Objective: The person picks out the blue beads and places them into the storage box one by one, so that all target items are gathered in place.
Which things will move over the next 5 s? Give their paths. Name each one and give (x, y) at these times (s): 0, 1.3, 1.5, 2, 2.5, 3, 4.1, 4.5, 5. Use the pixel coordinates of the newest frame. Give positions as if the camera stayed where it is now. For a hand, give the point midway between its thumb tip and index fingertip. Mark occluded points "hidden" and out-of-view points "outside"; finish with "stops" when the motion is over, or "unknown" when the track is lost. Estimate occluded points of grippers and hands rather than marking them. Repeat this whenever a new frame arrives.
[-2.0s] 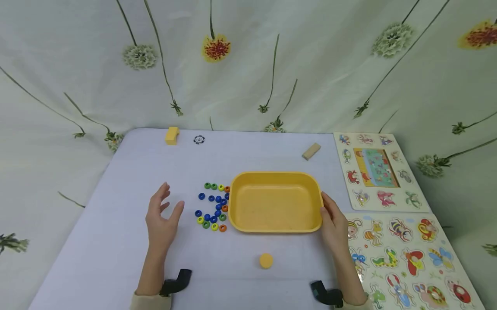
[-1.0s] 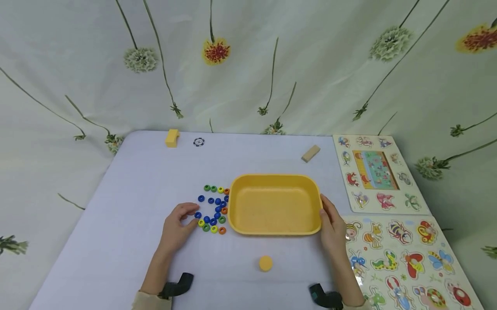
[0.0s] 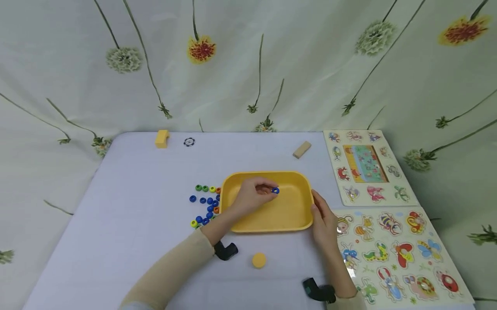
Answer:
blue bead: (276, 190) (288, 202) stops
blue bead: (193, 198) (193, 198) (193, 198) (193, 198) (191, 199) (189, 196) (282, 199) stops
left hand: (267, 192) (270, 199) (230, 189) (174, 188) (181, 194) (182, 195) (273, 200) (274, 199) (221, 185)

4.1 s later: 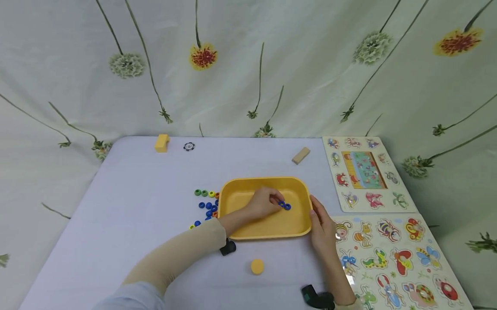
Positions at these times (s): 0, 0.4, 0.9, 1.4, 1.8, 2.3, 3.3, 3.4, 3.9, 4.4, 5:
blue bead: (202, 205) (202, 205) (202, 205) (202, 205) (201, 205) (213, 193) (277, 204) stops
left hand: (273, 205) (273, 204) (222, 189) (189, 197) (194, 202) (207, 194) (268, 205) (267, 206) (261, 199) (199, 191) (198, 202)

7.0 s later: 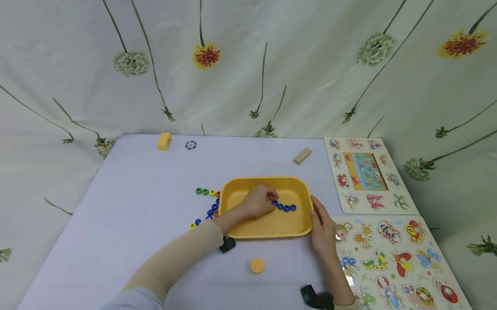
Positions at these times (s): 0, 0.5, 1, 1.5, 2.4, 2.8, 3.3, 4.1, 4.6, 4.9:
blue bead: (210, 212) (210, 212) (210, 212) (211, 211) (223, 190) (264, 196) (277, 203) (281, 199) stops
left hand: (266, 202) (223, 194) (194, 199) (203, 209) (217, 190) (256, 198) (267, 206) (244, 192) (201, 195) (205, 204)

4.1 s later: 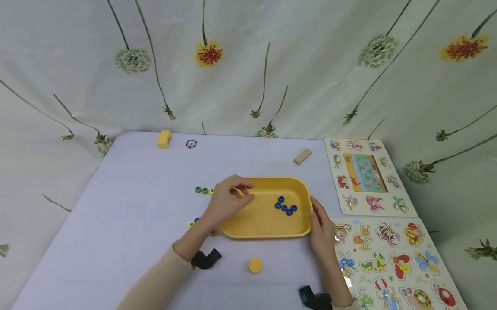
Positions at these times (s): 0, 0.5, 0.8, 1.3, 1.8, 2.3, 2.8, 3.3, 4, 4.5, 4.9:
blue bead: (215, 206) (215, 206) (215, 206) (215, 206) (209, 187) (238, 184) (270, 198) (275, 203) stops
left hand: (244, 191) (201, 194) (205, 203) (207, 205) (200, 187) (231, 184) (262, 198) (264, 201) (203, 189) (209, 198) (209, 199)

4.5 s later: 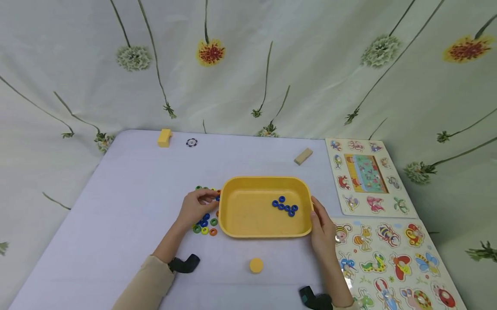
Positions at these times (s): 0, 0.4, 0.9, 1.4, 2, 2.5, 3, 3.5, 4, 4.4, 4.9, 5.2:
blue bead: (217, 199) (217, 199) hidden hidden (235, 184) (267, 197) (271, 203) stops
blue bead: (198, 220) (198, 220) (198, 220) (198, 220) (198, 220) (198, 220) (198, 220) (198, 220) (198, 220) (199, 217) (200, 216) (198, 209)
left hand: (209, 198) (210, 198) (210, 199) (212, 197) (227, 184) (258, 198) (262, 202) (216, 196) (190, 209) (193, 214) (193, 215) (193, 207)

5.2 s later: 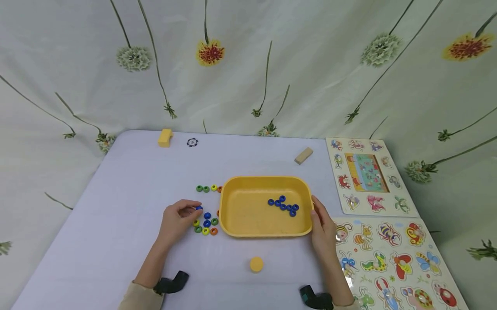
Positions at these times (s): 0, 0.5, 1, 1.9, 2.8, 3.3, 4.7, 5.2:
blue bead: (199, 208) (244, 188) (264, 196) (269, 200) stops
blue bead: (207, 215) (207, 215) (207, 215) (207, 215) (208, 215) (209, 200) (265, 201) (264, 201)
left hand: (193, 206) (236, 188) (256, 198) (207, 193) (202, 213) (203, 201) (257, 202) (236, 192)

